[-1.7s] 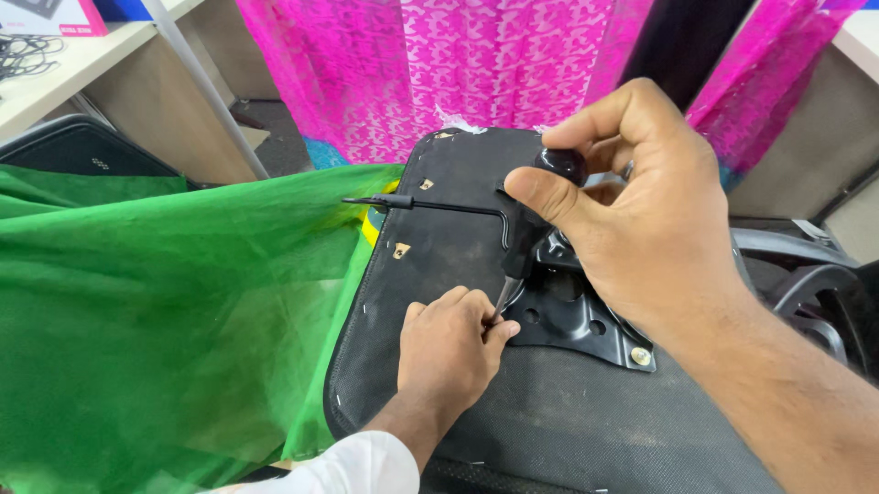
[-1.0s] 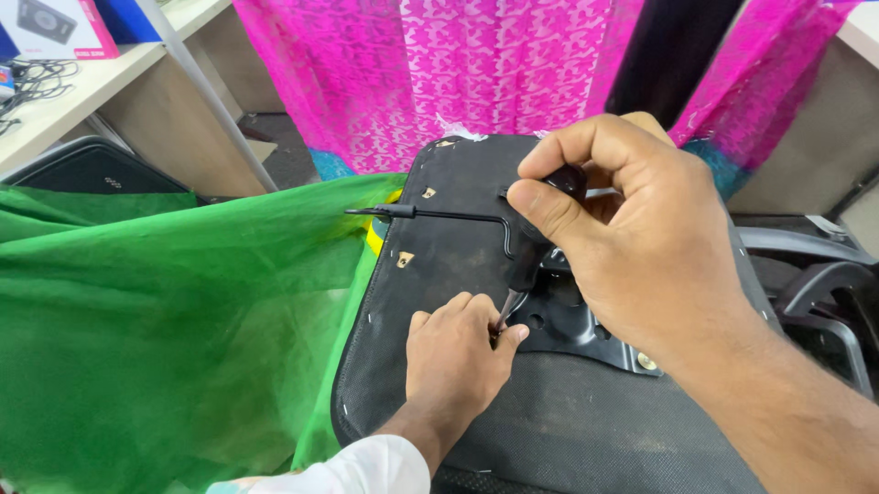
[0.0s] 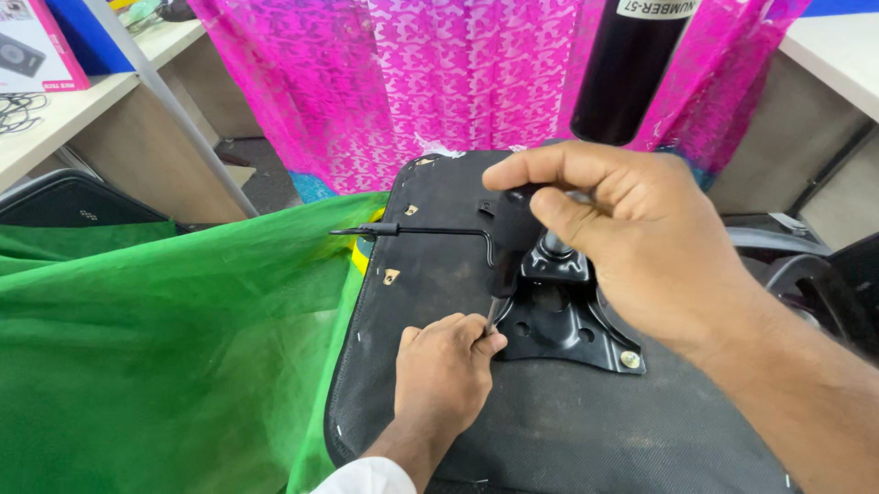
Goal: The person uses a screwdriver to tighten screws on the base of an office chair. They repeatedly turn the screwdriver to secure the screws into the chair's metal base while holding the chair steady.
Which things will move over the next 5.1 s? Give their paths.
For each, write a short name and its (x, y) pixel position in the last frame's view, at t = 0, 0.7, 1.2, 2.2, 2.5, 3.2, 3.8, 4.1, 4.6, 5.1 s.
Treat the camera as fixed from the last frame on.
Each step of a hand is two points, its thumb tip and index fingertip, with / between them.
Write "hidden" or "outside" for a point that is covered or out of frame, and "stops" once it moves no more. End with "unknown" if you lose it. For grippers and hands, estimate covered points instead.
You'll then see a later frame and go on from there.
black-handled screwdriver: (508, 255) (498, 256) (507, 255) (499, 248) (494, 250) (496, 241) (505, 249) (495, 244) (511, 248) (465, 250)
left hand: (503, 330)/(492, 343) (505, 340)/(487, 352) (505, 335)/(501, 337) (511, 332)/(486, 348) (512, 339)/(492, 354) (515, 335)/(489, 357) (515, 340)/(485, 359) (508, 338)/(486, 363) (512, 335)/(488, 356) (505, 334)/(490, 349)
right hand: (537, 206)/(505, 185) (513, 215)/(485, 197) (535, 209)/(506, 183) (483, 205)/(499, 167) (512, 208)/(485, 182) (516, 189)/(501, 180) (516, 198)/(523, 169) (512, 202)/(496, 171) (524, 187)/(526, 167) (468, 204)/(444, 185)

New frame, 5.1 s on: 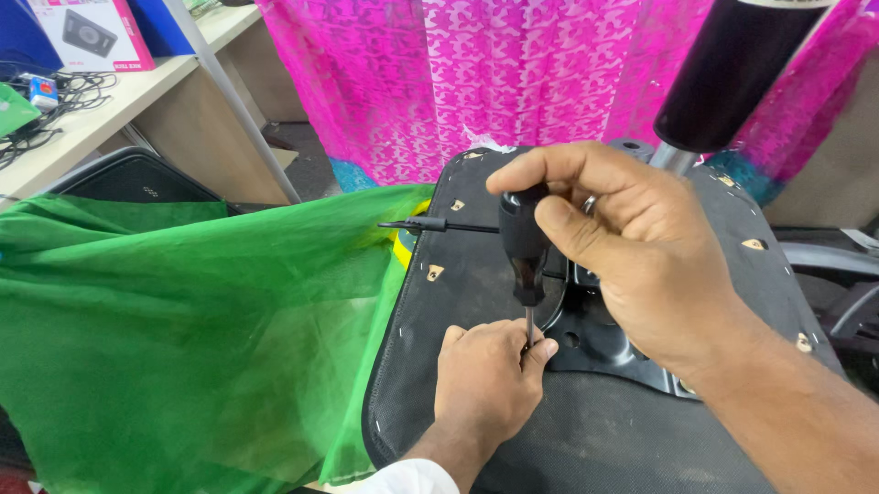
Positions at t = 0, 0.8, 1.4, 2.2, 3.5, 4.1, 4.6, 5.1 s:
black-handled screwdriver: (526, 261) (564, 258) (568, 253) (582, 250) (577, 248) (561, 250) (555, 256) (568, 259)
right hand: (532, 212)/(505, 190) (560, 196)/(566, 177) (585, 171)/(577, 154) (577, 190)/(584, 169) (577, 187)/(569, 155) (569, 192)/(560, 162) (573, 200)/(539, 182) (611, 216)/(571, 191)

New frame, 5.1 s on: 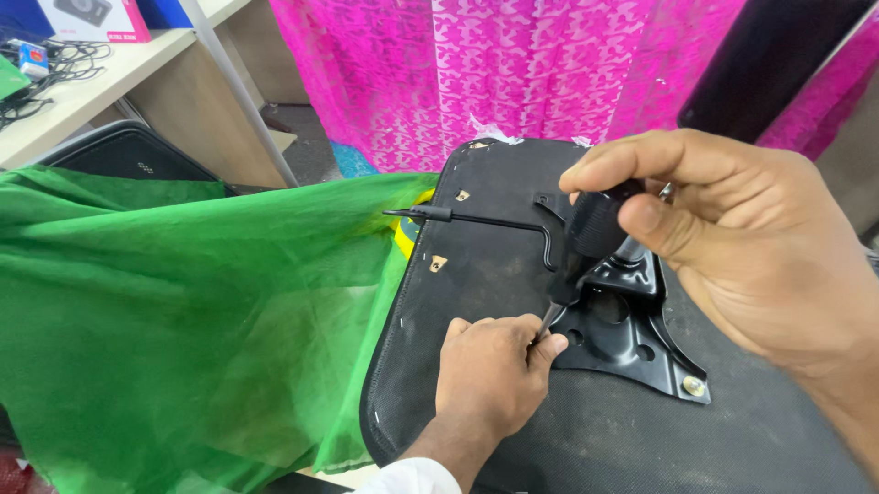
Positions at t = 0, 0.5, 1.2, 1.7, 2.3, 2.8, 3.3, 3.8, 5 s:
black-handled screwdriver: (580, 257) (586, 250) (603, 254) (593, 255) (584, 256) (571, 254) (574, 249) (564, 248) (579, 241)
right hand: (628, 212)/(586, 185) (613, 190)/(613, 158) (646, 187)/(652, 155) (624, 210)/(617, 166) (620, 211)/(602, 180) (615, 195)/(600, 166) (599, 177)/(601, 155) (570, 186)/(591, 147) (638, 131)/(570, 155)

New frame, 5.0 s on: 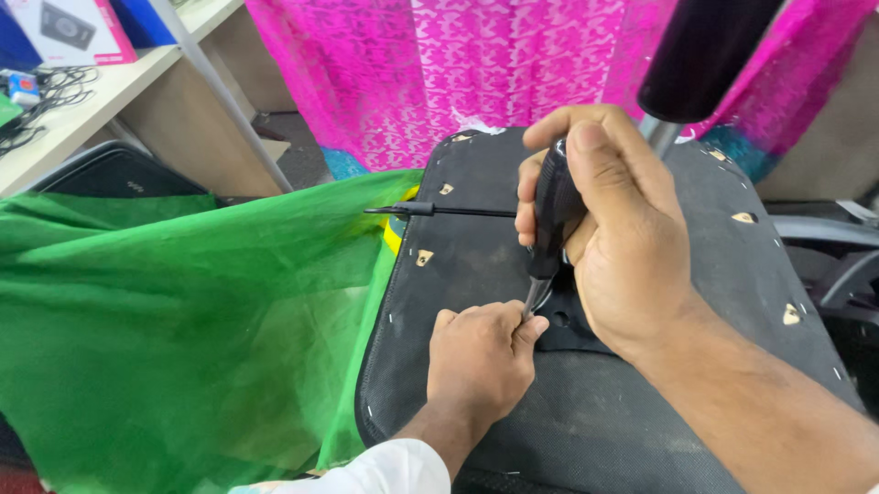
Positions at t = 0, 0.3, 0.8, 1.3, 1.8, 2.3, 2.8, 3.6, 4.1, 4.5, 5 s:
black-handled screwdriver: (549, 231) (577, 236) (547, 231) (548, 231) (537, 234) (531, 230) (556, 200) (589, 205) (567, 245) (529, 244) (513, 248)
left hand: (543, 317)/(521, 344) (552, 322)/(525, 346) (548, 322)/(523, 350) (545, 321)/(528, 342) (542, 315)/(529, 324) (535, 322)/(532, 338) (581, 211)/(524, 122) (669, 202)/(642, 120) (597, 179)/(626, 147) (586, 211)/(530, 169) (564, 151)/(543, 163)
right hand: (596, 117)/(535, 146) (611, 107)/(564, 181) (579, 90)/(555, 124) (620, 93)/(564, 145) (578, 62)/(514, 163) (577, 108)/(548, 157) (602, 71)/(545, 137) (532, 337)/(536, 322) (518, 342)/(525, 337) (521, 340)/(517, 335) (520, 342)/(517, 339)

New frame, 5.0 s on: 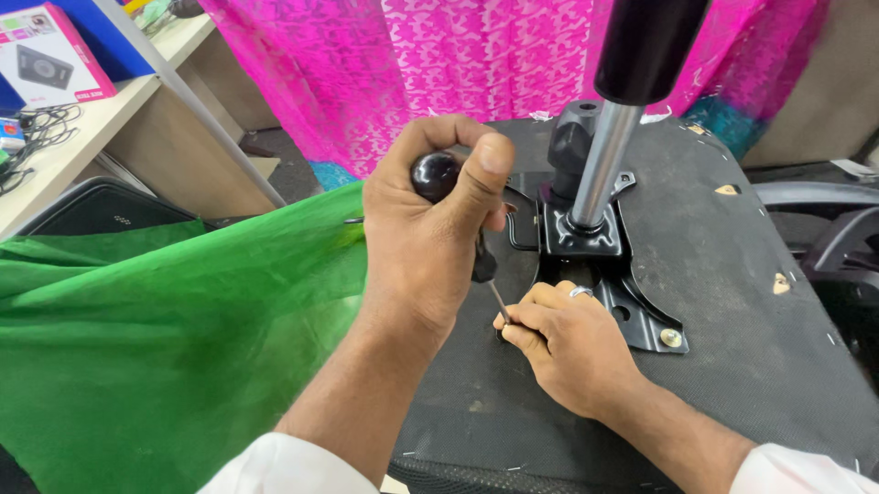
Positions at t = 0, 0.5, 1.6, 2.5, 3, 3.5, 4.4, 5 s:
black-handled screwdriver: (471, 242) (491, 234) (507, 204) (500, 215) (448, 228) (489, 220) (531, 195) (487, 211)
left hand: (505, 141)/(494, 154) (516, 117)/(533, 122) (594, 148)/(567, 145) (529, 103)/(556, 125) (429, 113)/(415, 132) (517, 128)/(550, 137) (586, 163)/(568, 138) (560, 137)/(535, 167)
right hand: (506, 331)/(503, 329) (506, 332)/(505, 324) (511, 328)/(527, 325) (509, 332)/(519, 321) (502, 330)/(520, 327) (507, 329)/(523, 325) (513, 331)/(522, 321) (498, 327)/(512, 332)

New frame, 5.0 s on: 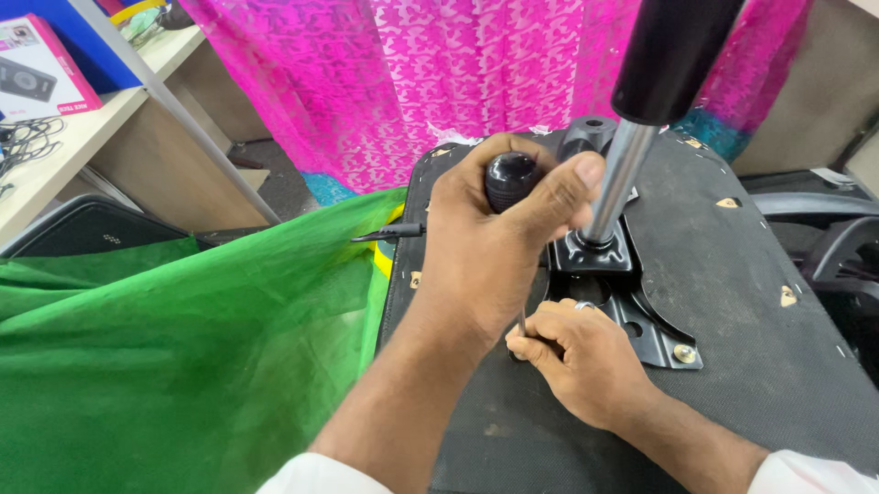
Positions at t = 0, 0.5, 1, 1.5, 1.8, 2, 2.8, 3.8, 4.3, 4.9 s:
black-handled screwdriver: (515, 233) (538, 215) (547, 222) (519, 242) (547, 253) (554, 258) (541, 250) (548, 240) (531, 243) (531, 243)
left hand: (593, 159)/(563, 188) (593, 180)/(529, 164) (568, 265)/(532, 194) (524, 341)/(524, 328) (532, 339)/(519, 335) (534, 340)/(508, 340) (546, 340)/(510, 339) (540, 341)/(510, 343) (541, 340)/(513, 344) (547, 343)/(514, 341)
right hand: (513, 344)/(526, 348) (554, 306)/(537, 275) (496, 190)/(520, 173) (532, 175)/(502, 149) (569, 166)/(527, 166) (528, 150)/(508, 166) (548, 121)/(511, 143) (533, 91)/(529, 149) (494, 120)/(500, 148) (538, 105)/(518, 149)

